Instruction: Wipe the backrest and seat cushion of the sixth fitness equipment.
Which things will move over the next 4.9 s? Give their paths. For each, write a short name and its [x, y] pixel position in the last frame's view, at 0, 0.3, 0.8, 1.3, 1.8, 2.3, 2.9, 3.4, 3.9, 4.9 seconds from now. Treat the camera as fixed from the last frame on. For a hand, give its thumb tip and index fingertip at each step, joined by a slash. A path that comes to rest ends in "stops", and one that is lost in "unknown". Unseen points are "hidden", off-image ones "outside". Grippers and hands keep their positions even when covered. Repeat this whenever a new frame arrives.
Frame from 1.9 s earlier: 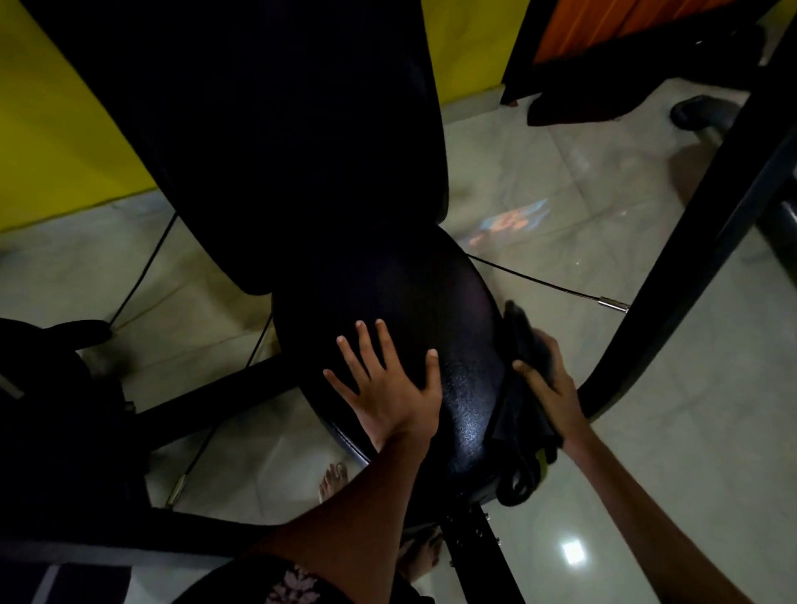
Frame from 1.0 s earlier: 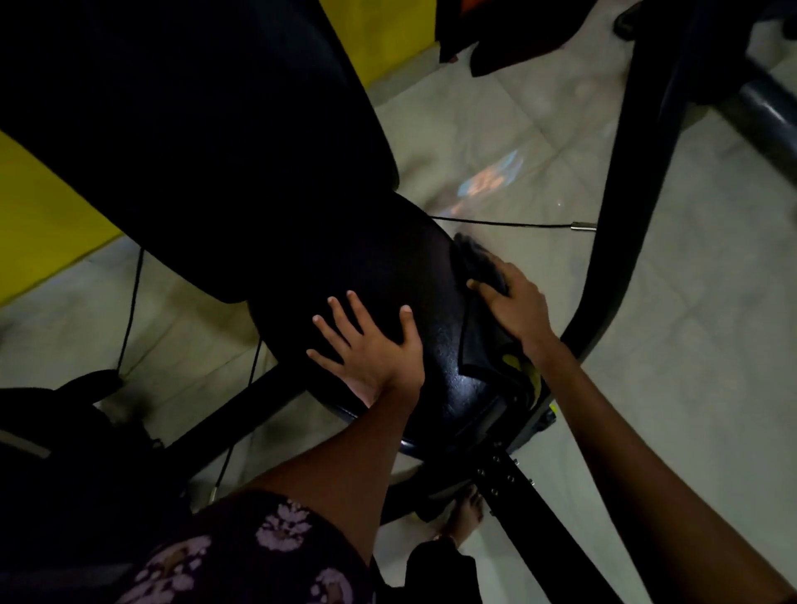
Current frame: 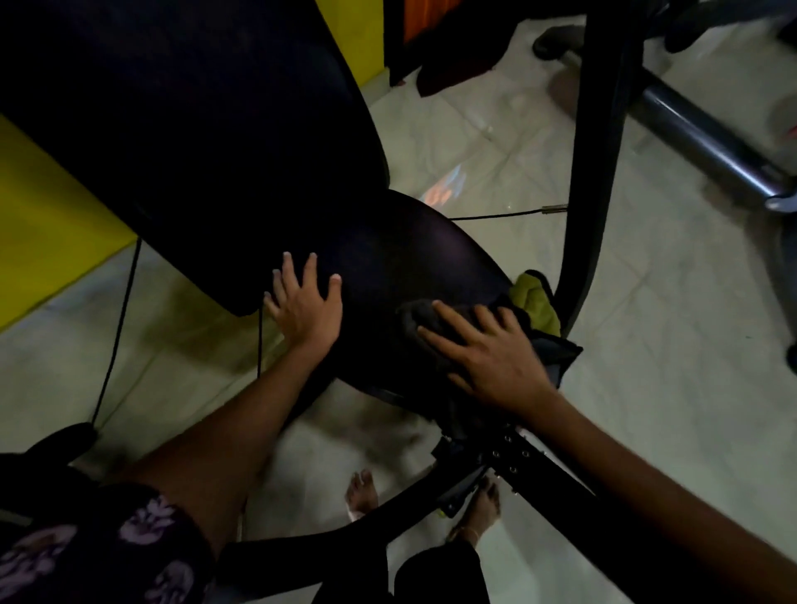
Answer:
dark grey and yellow towel: [492, 346] [488, 323] [442, 223] [455, 302] [513, 367] [459, 418] [516, 378] [483, 260] [515, 315] [503, 403]
left hand: [334, 279]/[310, 258] [328, 275]/[307, 254] [330, 275]/[311, 257] [326, 273]/[311, 256] [325, 273]/[310, 254] [431, 285]/[400, 256] [443, 287]/[405, 259] [439, 287]/[406, 258] [436, 288]/[405, 258] [402, 353]/[390, 311]
right hand: [450, 353]/[436, 314] [425, 310]/[426, 273] [394, 204]/[397, 180] [372, 313]/[372, 279] [511, 338]/[528, 310] [481, 393]/[502, 380] [518, 359]/[521, 322] [451, 231]/[442, 208] [493, 264]/[499, 248] [468, 387]/[452, 343]

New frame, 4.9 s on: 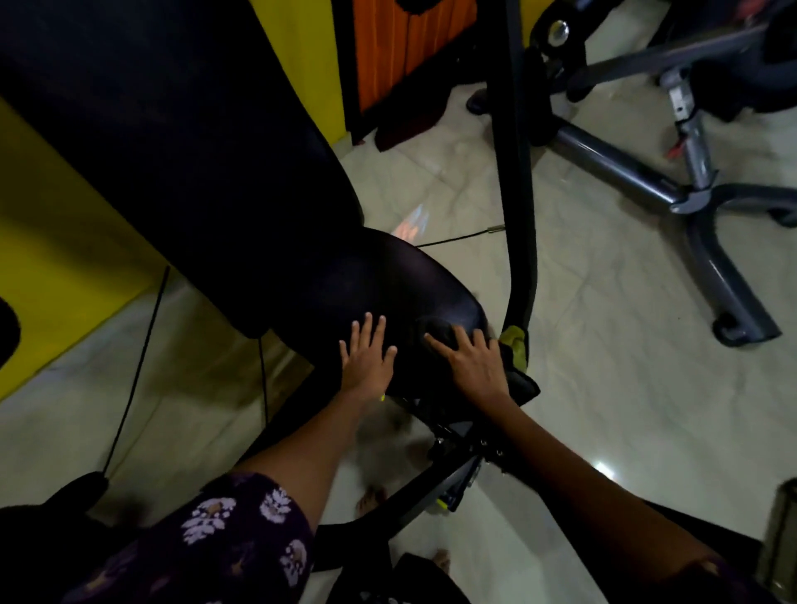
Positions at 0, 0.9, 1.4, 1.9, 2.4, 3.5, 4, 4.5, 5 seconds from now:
dark grey and yellow towel: [471, 367] [462, 285] [405, 245] [386, 244] [371, 270] [333, 306] [404, 245] [440, 269] [463, 295]
left hand: [390, 343]/[377, 313] [403, 328]/[375, 341] [406, 334]/[376, 344] [409, 337]/[379, 347] [410, 337]/[381, 347] [411, 340]/[381, 349] [409, 339]/[380, 347] [409, 331]/[384, 343] [332, 301]/[319, 279]
right hand: [443, 361]/[427, 329] [425, 294]/[413, 265] [368, 254]/[352, 242] [350, 260]/[333, 248] [356, 305]/[329, 307] [325, 359]/[312, 361] [363, 259]/[354, 242] [396, 272]/[387, 258] [415, 290]/[407, 271]

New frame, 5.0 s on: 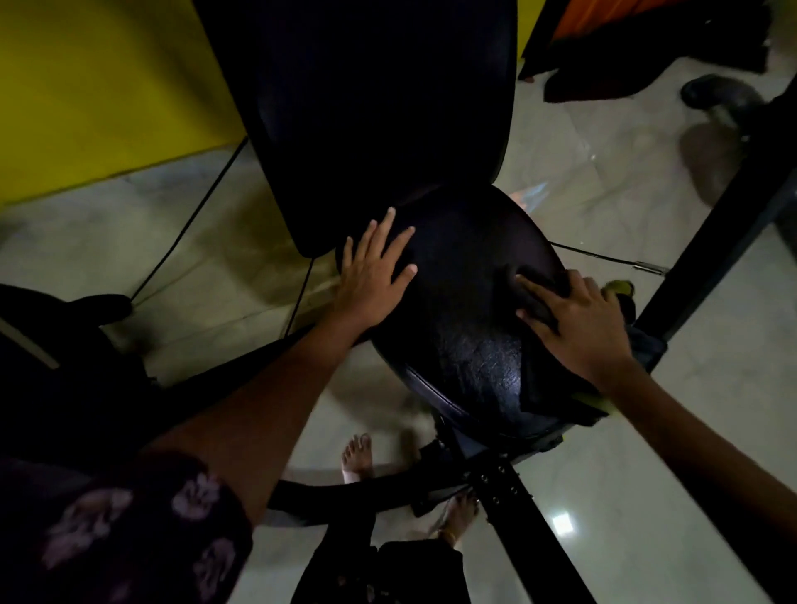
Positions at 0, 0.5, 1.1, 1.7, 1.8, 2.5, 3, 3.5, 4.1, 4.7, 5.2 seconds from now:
dark grey and yellow towel: [583, 351] [479, 360] [471, 379] [548, 329] [520, 380] [513, 464] [511, 459] [530, 460] [555, 445] [575, 426] [579, 386]
left hand: [413, 266]/[410, 230] [412, 265]/[414, 232] [413, 264]/[413, 231] [410, 263]/[412, 231] [410, 263]/[412, 231] [532, 338]/[517, 292] [561, 342]/[530, 290] [554, 339]/[527, 293] [559, 345]/[529, 294] [569, 349]/[533, 292] [561, 345]/[527, 290]
right hand: [523, 309]/[523, 277] [411, 392]/[396, 369] [394, 378]/[388, 356] [481, 296]/[494, 258] [446, 361]/[449, 312] [551, 437]/[586, 419] [541, 444]/[569, 425] [546, 443]/[577, 428] [579, 415]/[603, 396] [587, 377]/[603, 353] [584, 340]/[581, 313]

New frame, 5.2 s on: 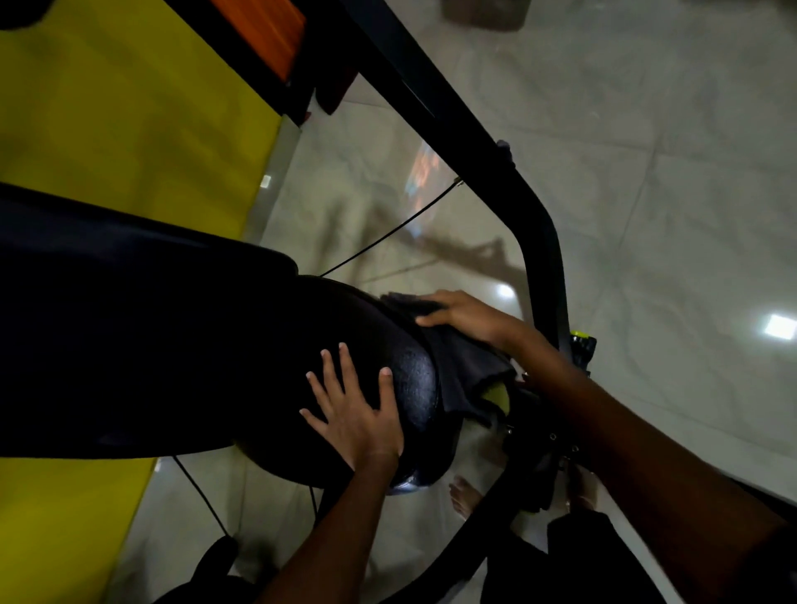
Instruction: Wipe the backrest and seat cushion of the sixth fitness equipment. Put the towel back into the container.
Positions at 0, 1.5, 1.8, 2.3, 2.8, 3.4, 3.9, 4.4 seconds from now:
dark grey and yellow towel: [458, 359] [577, 492] outside hidden hidden hidden hidden hidden
left hand: [381, 370]/[338, 345] [436, 452]/[412, 405] [678, 547]/[623, 438] unknown
right hand: [422, 326]/[407, 304] [511, 413]/[511, 355] outside unknown

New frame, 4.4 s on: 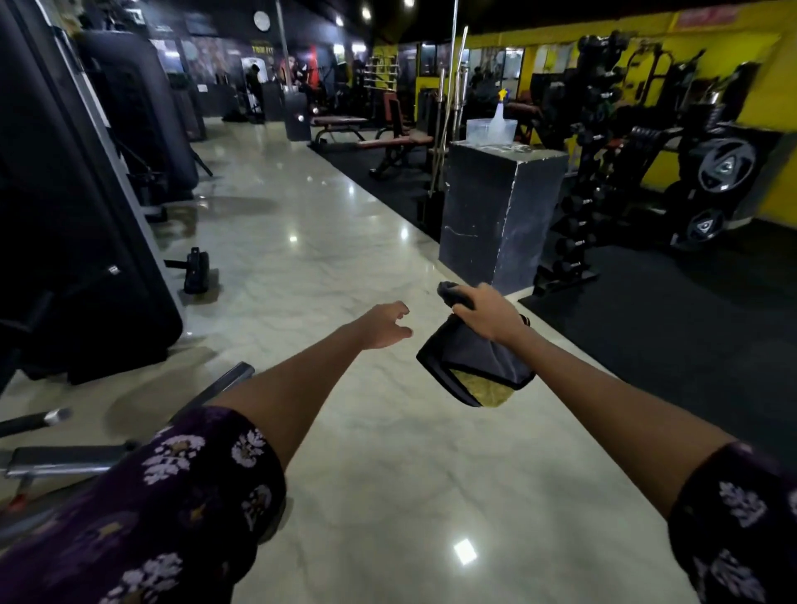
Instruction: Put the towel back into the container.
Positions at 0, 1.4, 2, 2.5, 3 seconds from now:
dark grey and yellow towel: [474, 352] [463, 167] [465, 141] [476, 131] [490, 112]
left hand: [409, 334]/[403, 315] [436, 159]/[435, 158] [443, 140]/[442, 140] [459, 129]/[459, 128] [471, 110]/[470, 108]
right hand: [454, 306]/[448, 289] [456, 149]/[455, 143] [460, 126]/[459, 121] [473, 114]/[473, 111] [485, 92]/[485, 89]

